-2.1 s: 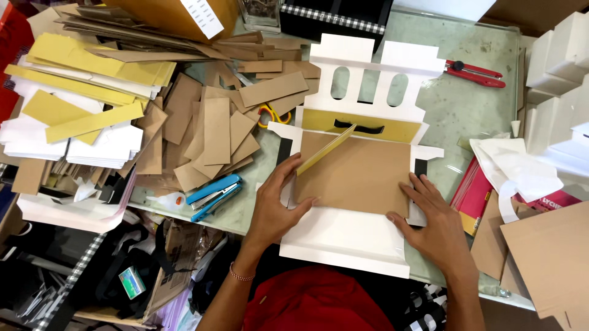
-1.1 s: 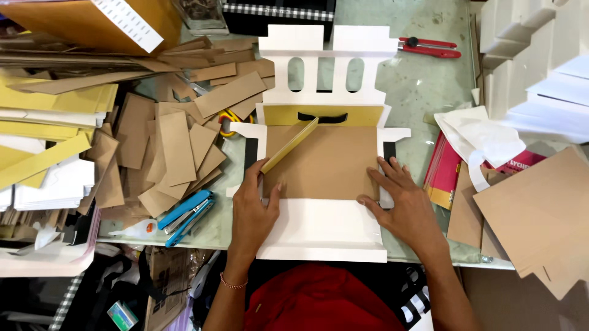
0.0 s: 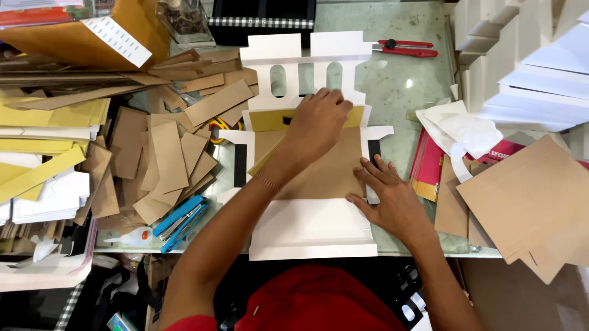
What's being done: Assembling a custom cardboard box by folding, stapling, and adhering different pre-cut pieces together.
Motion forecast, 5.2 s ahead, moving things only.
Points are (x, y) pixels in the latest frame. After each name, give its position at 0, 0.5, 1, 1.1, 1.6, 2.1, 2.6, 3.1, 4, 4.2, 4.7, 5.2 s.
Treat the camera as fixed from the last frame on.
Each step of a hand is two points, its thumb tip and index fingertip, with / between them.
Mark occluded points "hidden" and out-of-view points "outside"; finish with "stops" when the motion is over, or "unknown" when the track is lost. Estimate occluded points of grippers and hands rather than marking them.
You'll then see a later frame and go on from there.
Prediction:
white and black die-cut box blank: (318, 164) (315, 159) (309, 154) stops
yellow cardboard strip: (261, 161) (261, 161) (261, 161) (261, 161) (277, 145) (275, 144) (284, 155) stops
long brown cardboard strip: hidden hidden hidden hidden hidden hidden hidden hidden hidden hidden (70, 86) (279, 191)
left hand: (343, 117)/(346, 110) (355, 113)/(353, 108) (244, 139)/(241, 117) (238, 168)/(232, 147) (272, 176)/(275, 172) (254, 176)/(249, 163) (253, 192)/(254, 183) (243, 197)/(252, 175) (209, 204)/(206, 183) (60, 160)/(79, 152) (9, 95)/(18, 124) (196, 214)/(202, 206)
right hand: (350, 196)/(352, 170) (351, 196)/(353, 171) (345, 194)/(355, 167) (343, 194)/(354, 167) (342, 194)/(352, 168) (341, 194)/(353, 168) (342, 195)/(354, 169) (342, 194)/(352, 168) (354, 192)/(363, 160) (351, 192)/(360, 163) (355, 200)/(362, 159) (374, 192)/(377, 169)

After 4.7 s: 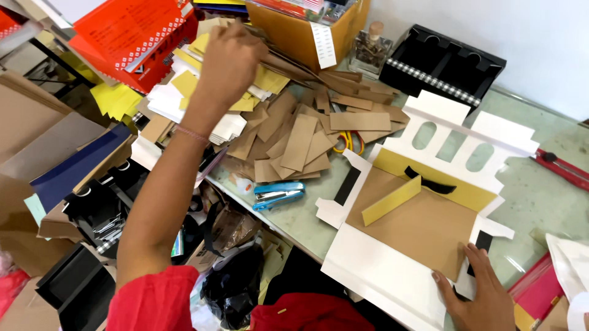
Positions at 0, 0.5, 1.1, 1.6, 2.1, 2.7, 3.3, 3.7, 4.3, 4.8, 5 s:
long brown cardboard strip: (281, 63) (375, 226) (396, 255) (399, 254) (396, 252) (327, 163) (320, 162) stops
left hand: (254, 52)/(248, 72) (316, 200)/(326, 197) (351, 229)/(366, 229) (353, 227)/(365, 228) (355, 226)/(366, 230) (293, 207)/(293, 203) (323, 247)/(329, 243) (337, 265)/(338, 265) (335, 260)/(338, 259) (336, 263)/(340, 260) (338, 264)/(340, 260)
right hand: (437, 277)/(466, 245) (468, 283)/(486, 264) (486, 305)/(485, 299) (479, 289)/(481, 285) (465, 282)/(471, 270) (436, 313)/(443, 310) (371, 294)/(373, 282) (363, 277)/(371, 287) (364, 277)/(373, 290) (360, 278)/(358, 262) (361, 279)/(357, 262)

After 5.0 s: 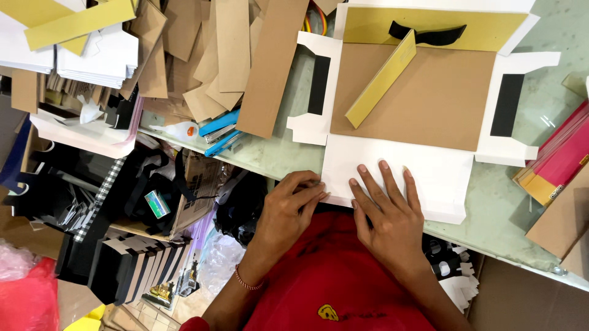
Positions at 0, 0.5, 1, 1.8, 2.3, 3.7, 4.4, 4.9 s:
white tape backing strip: hidden hidden hidden hidden hidden (262, 187) (290, 202) (290, 202)
left hand: (324, 192)/(326, 187) (323, 188)/(327, 184) (334, 186)/(327, 191) (322, 191)/(326, 191) (328, 193)/(327, 191) (268, 222)/(275, 224) (428, 200)/(430, 195) (431, 200)/(413, 211)
right hand: (354, 198)/(347, 182) (355, 197)/(348, 180) (356, 198)/(350, 180) (356, 198)/(349, 180) (355, 198)/(348, 181) (349, 200)/(348, 178) (437, 228)/(435, 223) (435, 226)/(428, 227)

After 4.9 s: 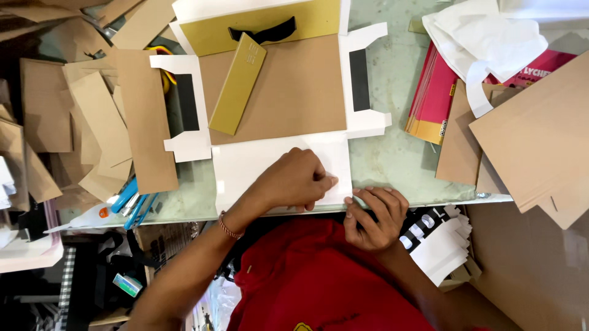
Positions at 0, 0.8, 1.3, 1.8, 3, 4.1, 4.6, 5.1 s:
white and black die-cut box blank: (276, 85) (276, 85) (276, 85) (276, 85) (276, 85) (258, 91) (258, 86) (254, 87)
long brown cardboard strip: (147, 120) (147, 120) (147, 120) (142, 112) (282, 131) (281, 127) (283, 126) (274, 128)
white tape backing strip: hidden (348, 159) (330, 133) hidden hidden hidden hidden hidden
left hand: (329, 184)/(320, 199) (346, 167)/(322, 200) (329, 148)/(330, 139) (128, 170)/(107, 165) (227, 151)/(243, 139) (162, 159)/(153, 138) (172, 159)/(169, 170) (173, 160)/(168, 151)
right hand: (349, 203)/(345, 206) (350, 204)/(344, 207) (345, 205)/(341, 206) (345, 207)/(342, 199) (374, 133)/(370, 109) (339, 135)/(337, 116) (339, 134)/(338, 131) (339, 134)/(334, 134)

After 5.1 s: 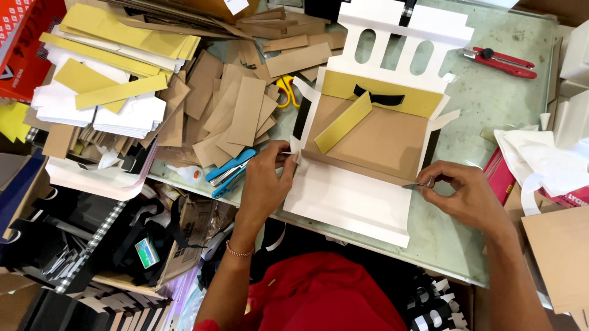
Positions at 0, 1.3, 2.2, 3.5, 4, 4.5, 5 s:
white and black die-cut box blank: (368, 131) (372, 133) (374, 132) (383, 129) (378, 132) (372, 142) (371, 141)
long brown cardboard strip: (357, 168) (362, 168) (365, 165) (372, 162) (375, 169) (373, 182) (369, 182)
left hand: (295, 157)/(291, 149) (287, 158)/(293, 147) (306, 157)/(299, 149) (317, 143)/(321, 124) (323, 158)/(320, 138) (319, 179)/(314, 161) (316, 178)/(307, 176)
right hand: (424, 188)/(420, 187) (427, 186)/(424, 182) (428, 180)/(427, 178) (428, 185)/(427, 182) (431, 185)/(432, 183) (426, 191)/(428, 188) (426, 194)/(426, 191)

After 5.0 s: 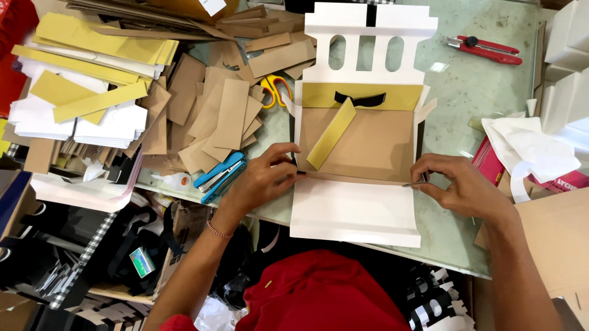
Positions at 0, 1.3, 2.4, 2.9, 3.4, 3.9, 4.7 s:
white and black die-cut box blank: (357, 136) (376, 149) (369, 164) stops
long brown cardboard strip: (355, 178) (375, 189) hidden hidden hidden hidden hidden
left hand: (302, 177)/(292, 176) (308, 201)/(316, 187) (296, 192)/(280, 173) (295, 188)/(282, 166) (286, 184)/(271, 160) (290, 184)/(277, 171) (293, 188)/(282, 168)
right hand: (414, 187)/(414, 184) (437, 194)/(438, 188) (428, 215)/(420, 202) (427, 222)/(418, 202) (415, 239)/(425, 196) (420, 231)/(425, 209) (434, 216)/(417, 212)

